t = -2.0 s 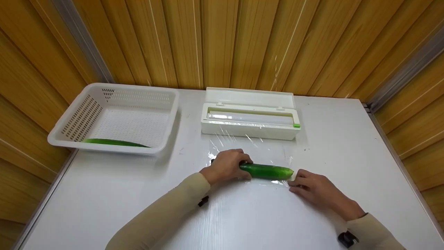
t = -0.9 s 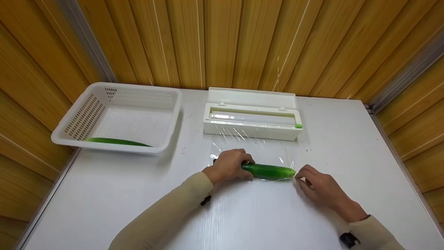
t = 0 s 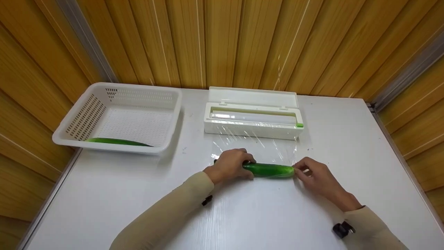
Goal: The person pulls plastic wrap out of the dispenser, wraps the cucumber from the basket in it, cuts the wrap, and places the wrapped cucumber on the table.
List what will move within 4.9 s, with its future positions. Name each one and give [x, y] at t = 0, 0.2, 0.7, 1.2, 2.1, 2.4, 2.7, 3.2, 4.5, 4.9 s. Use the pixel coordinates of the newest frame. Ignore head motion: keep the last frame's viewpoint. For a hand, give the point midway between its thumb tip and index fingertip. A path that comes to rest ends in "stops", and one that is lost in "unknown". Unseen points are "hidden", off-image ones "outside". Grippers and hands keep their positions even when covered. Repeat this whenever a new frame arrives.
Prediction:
left hand: [258, 174] [258, 173] [259, 173] [259, 170] [226, 174] [218, 173] [216, 169] [219, 166] stops

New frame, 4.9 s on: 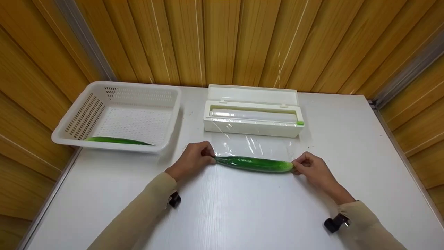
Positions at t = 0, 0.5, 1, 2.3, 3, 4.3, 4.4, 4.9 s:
green cucumber: [254, 164] [254, 163] [254, 163] [252, 158] [251, 155] [251, 149] stops
left hand: [218, 162] [220, 161] [220, 161] [220, 158] [220, 158] [220, 150] stops
right hand: [298, 166] [297, 166] [296, 168] [292, 165] [291, 161] [292, 158] stops

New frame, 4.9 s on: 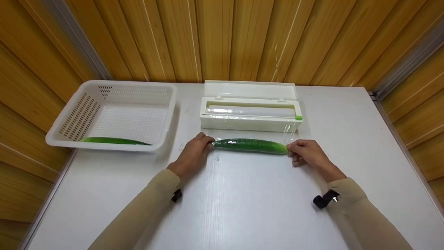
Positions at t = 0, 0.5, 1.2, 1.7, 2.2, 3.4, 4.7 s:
clear plastic wrap sheet: [250, 133] [250, 134] [250, 133] [249, 134] [249, 134] [250, 135] [272, 138]
left hand: [218, 147] [218, 147] [218, 147] [217, 149] [215, 147] [227, 145] [269, 127]
right hand: [291, 151] [292, 149] [288, 154] [290, 155] [290, 155] [290, 153] [308, 126]

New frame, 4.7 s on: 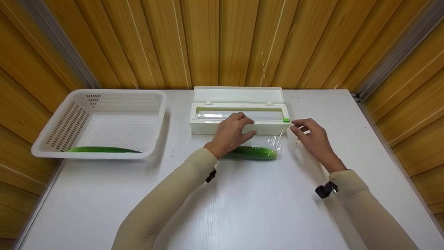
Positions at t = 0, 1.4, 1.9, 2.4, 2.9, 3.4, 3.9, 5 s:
left hand: [258, 130] [274, 125] [274, 124] [276, 123] [280, 122] [285, 123] stops
right hand: [295, 128] [290, 122] stops

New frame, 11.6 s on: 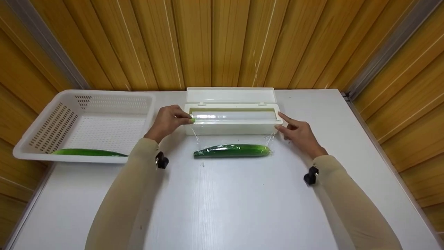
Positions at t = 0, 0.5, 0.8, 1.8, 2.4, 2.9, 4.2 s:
left hand: [195, 123] [192, 123] [191, 122] [197, 125] [197, 126] [197, 127] [196, 138]
right hand: [282, 122] [282, 122] [282, 123] [281, 124] [281, 126] [282, 126] [286, 138]

